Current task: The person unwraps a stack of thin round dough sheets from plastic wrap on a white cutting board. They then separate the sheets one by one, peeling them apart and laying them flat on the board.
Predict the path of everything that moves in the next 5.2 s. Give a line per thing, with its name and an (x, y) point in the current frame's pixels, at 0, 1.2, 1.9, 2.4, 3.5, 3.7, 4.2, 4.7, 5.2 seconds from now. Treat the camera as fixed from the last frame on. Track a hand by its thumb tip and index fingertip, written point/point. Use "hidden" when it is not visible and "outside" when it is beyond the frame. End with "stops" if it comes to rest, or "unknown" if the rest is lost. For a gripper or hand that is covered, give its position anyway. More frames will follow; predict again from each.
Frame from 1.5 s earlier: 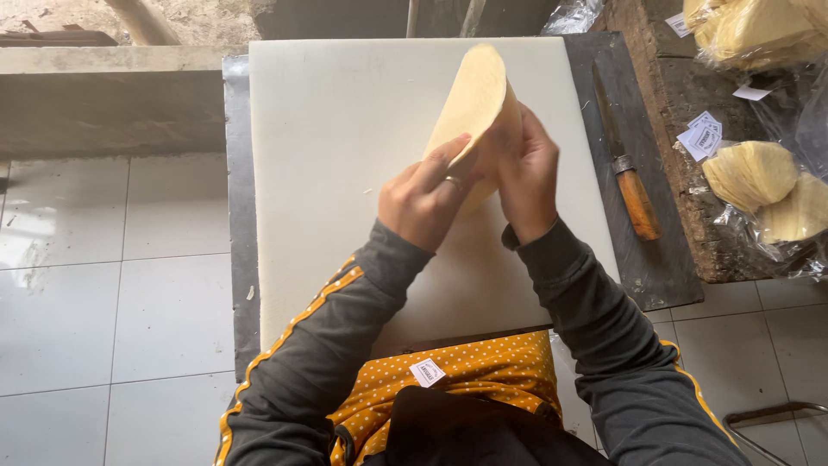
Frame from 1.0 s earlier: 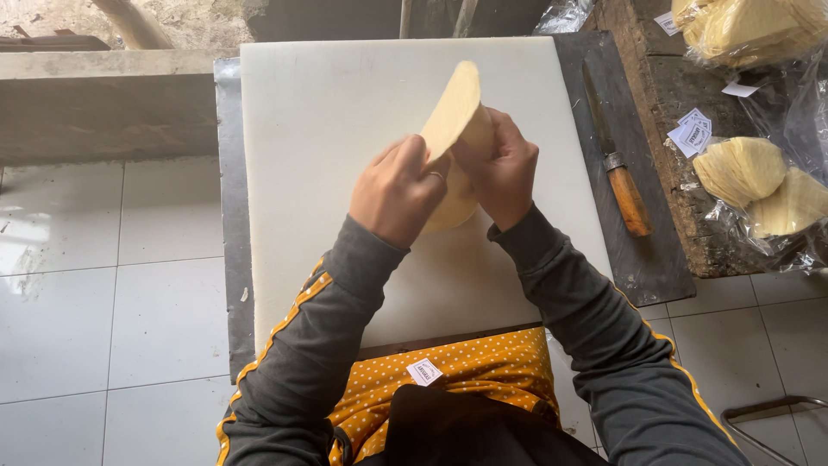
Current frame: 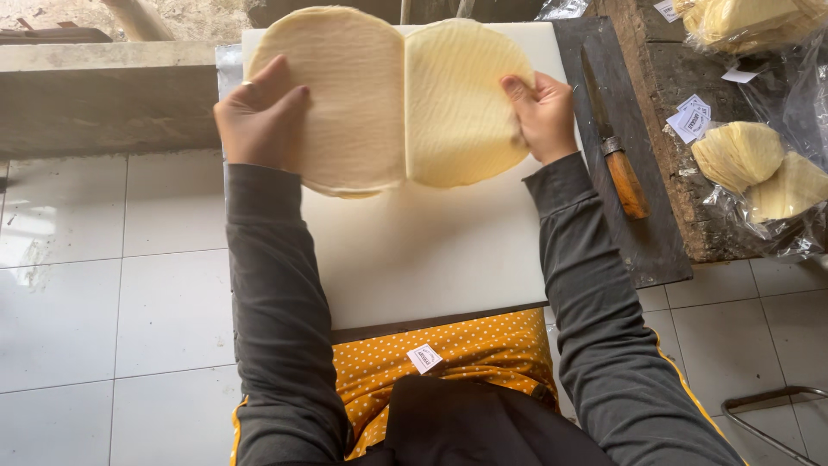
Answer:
thick stack of round dough sheets: (330, 104) (292, 145) stops
thin translucent round dough sheet: (468, 104) (493, 124) (477, 145) stops
left hand: (305, 96)/(287, 65) (419, 160)/(422, 168) (426, 161)/(420, 154) (427, 160)/(422, 159) (426, 164)/(424, 166) (427, 158)/(423, 164) (421, 160)/(419, 160) stops
right hand: (508, 85)/(503, 92) (444, 158)/(450, 155) (443, 149)/(435, 155) (438, 153)/(433, 160) (437, 155)/(433, 166) (436, 154)/(434, 165) (436, 155)/(431, 163) (437, 153)/(436, 161) (439, 154)/(447, 153)

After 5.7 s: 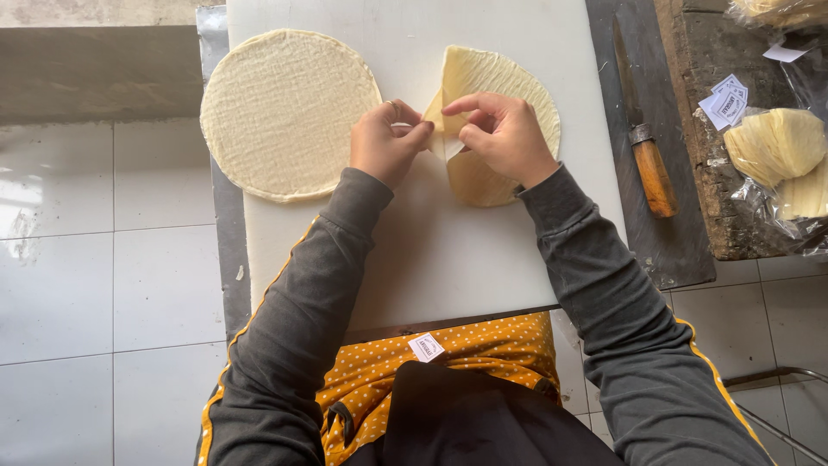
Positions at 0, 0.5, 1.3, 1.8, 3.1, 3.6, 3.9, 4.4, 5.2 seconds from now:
round yellowish dough sheet: (435, 119) (445, 126) (449, 158) (440, 158) (442, 157) (441, 163) (425, 142) (426, 165) (429, 156)
thin translucent round dough sheet: (498, 124) (497, 127) (484, 137) (471, 137) (466, 131) (466, 141) (471, 122) (468, 152) (462, 144)
left hand: (427, 124)/(421, 122) (434, 122)/(434, 117) (448, 121)/(433, 124) (416, 128)/(414, 79) (435, 110)/(428, 112) (445, 117)/(434, 115) (417, 89)/(405, 85) (446, 121)/(434, 108) (445, 122)/(445, 105)
right hand: (468, 130)/(448, 114) (449, 125)/(482, 135) (462, 99)/(472, 105) (466, 114)/(456, 103) (452, 119)/(484, 103) (455, 111)/(465, 115) (483, 84)/(492, 89) (463, 105)/(471, 108) (451, 114)/(464, 97)

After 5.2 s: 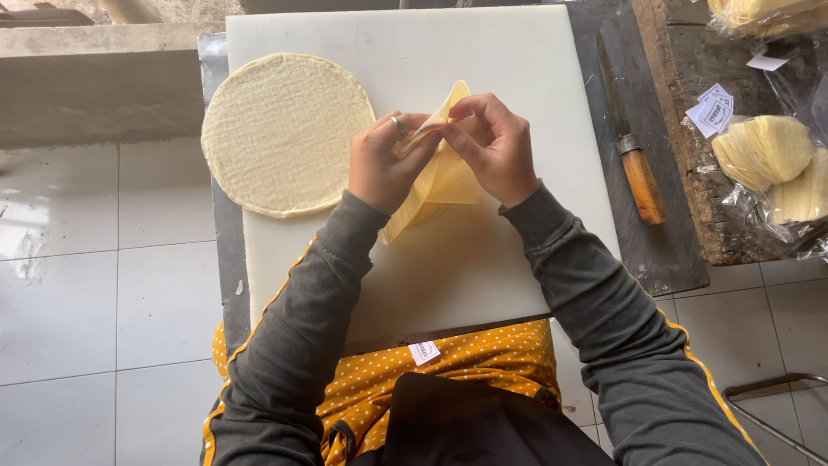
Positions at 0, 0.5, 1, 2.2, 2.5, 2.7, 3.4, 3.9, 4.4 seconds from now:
round yellowish dough sheet: (422, 171) (405, 136) (386, 90) (391, 87) (377, 102) (385, 120) (411, 112) (365, 107) (414, 98)
thin translucent round dough sheet: (453, 158) (449, 132) (423, 122) (420, 141) (415, 139) (413, 134) (438, 120) (415, 115) (440, 119)
left hand: (436, 138)/(435, 122) (418, 178)/(388, 90) (368, 112)/(331, 39) (388, 130)/(398, 88) (389, 118)/(371, 65) (401, 162)/(336, 122) (389, 102)/(383, 109) (326, 76)/(335, 63) (427, 113)/(426, 59)
right hand: (442, 130)/(454, 113) (449, 148)/(462, 70) (438, 168)/(448, 78) (421, 166)/(429, 116) (422, 156)/(412, 138) (428, 147)/(416, 138) (461, 135)/(454, 112) (459, 129)/(451, 109) (464, 119)/(447, 94)

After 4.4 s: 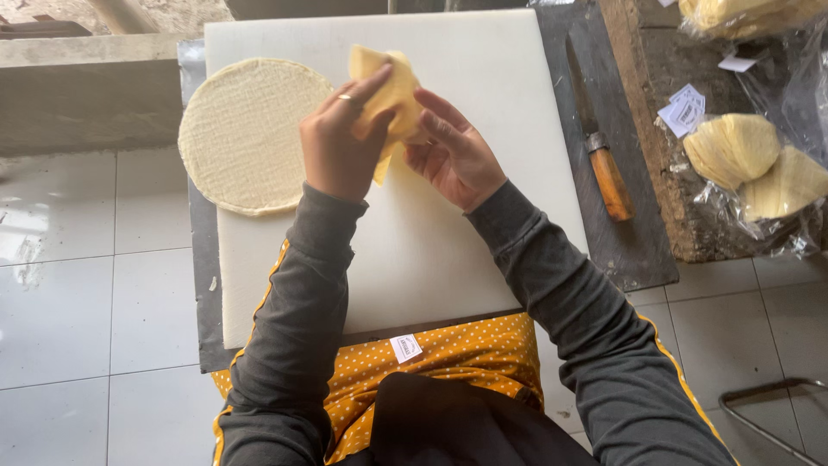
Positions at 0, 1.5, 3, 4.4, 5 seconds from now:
round yellowish dough sheet: (380, 97) (330, 102) (347, 104) (347, 174) (379, 216)
thin translucent round dough sheet: (406, 116) (387, 147) (421, 112) (470, 178) (469, 129)
left hand: (393, 111)/(386, 59) (318, 118)/(317, 49) (396, 145)/(369, 98) (342, 156)/(323, 134) (421, 156)/(397, 87)
right hand: (430, 116)/(415, 94) (426, 155)/(417, 142) (412, 138)/(411, 108) (506, 125)/(507, 111) (437, 171)/(425, 66)

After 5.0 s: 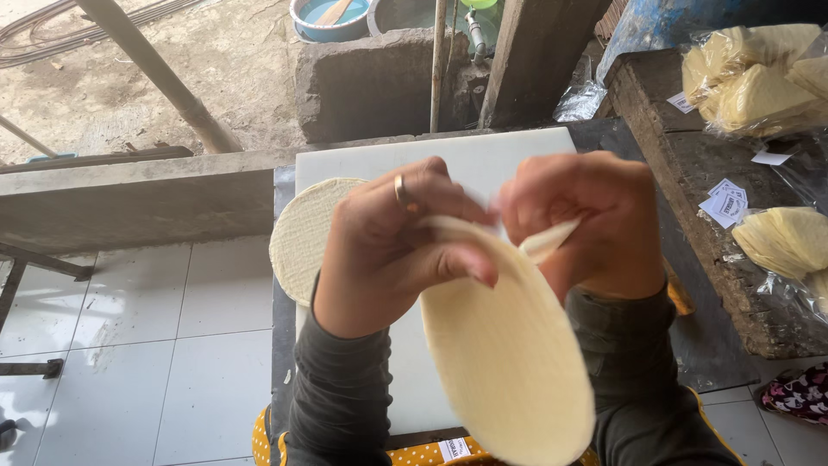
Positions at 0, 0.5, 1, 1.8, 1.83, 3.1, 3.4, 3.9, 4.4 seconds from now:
round yellowish dough sheet: (498, 330) (493, 287) (453, 237) (444, 271) (446, 270) (342, 201) (361, 207) (358, 234) (358, 234)
thin translucent round dough sheet: (543, 252) (545, 267) (546, 226) (520, 256) (521, 256) (593, 199) (587, 237) (598, 299) (508, 283)
left hand: (503, 271)/(484, 222) (455, 262)/(413, 252) (384, 223)/(353, 210) (454, 233)/(432, 221) (445, 230)/(425, 222) (357, 138)/(336, 126) (333, 161)/(326, 153) (596, 285)/(578, 228) (493, 277)/(482, 264)
right hand: (522, 285)/(506, 208) (539, 231)/(547, 215) (592, 195)/(602, 183) (522, 220)/(517, 202) (525, 217)/(521, 201) (618, 126)/(634, 116) (642, 158)/(651, 149) (582, 240)/(587, 223) (579, 303)/(575, 290)

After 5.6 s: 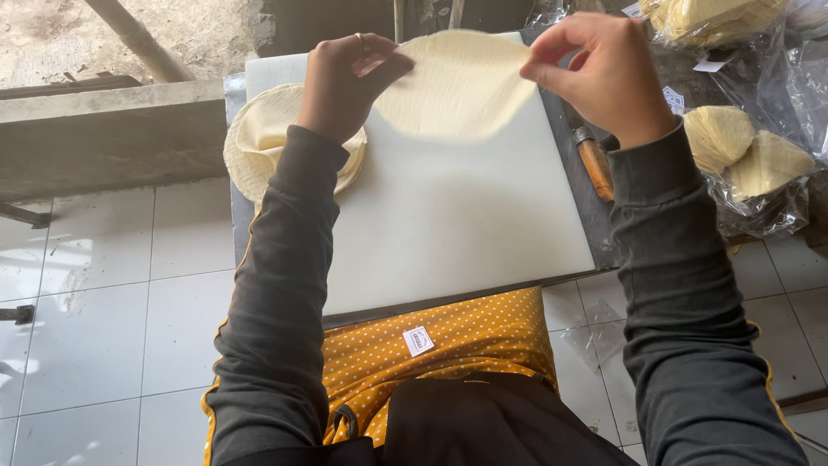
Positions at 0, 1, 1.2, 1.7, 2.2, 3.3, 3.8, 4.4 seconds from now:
thin translucent round dough sheet: (455, 85) (443, 169) (443, 169) (447, 175) (445, 163) (442, 169) stops
left hand: (406, 67)/(402, 61) (398, 218)/(395, 212) (395, 168)/(374, 149) (421, 250)/(420, 235) (432, 213)/(430, 212) (393, 122)/(393, 99) (431, 199)/(429, 139) (394, 213)/(391, 206)
right hand: (523, 70)/(533, 62) (490, 239)/(496, 219) (481, 217)/(485, 198) (480, 243)/(480, 232) (477, 214)/(480, 207) (476, 124)/(478, 91) (456, 214)/(465, 151) (509, 203)/(496, 196)

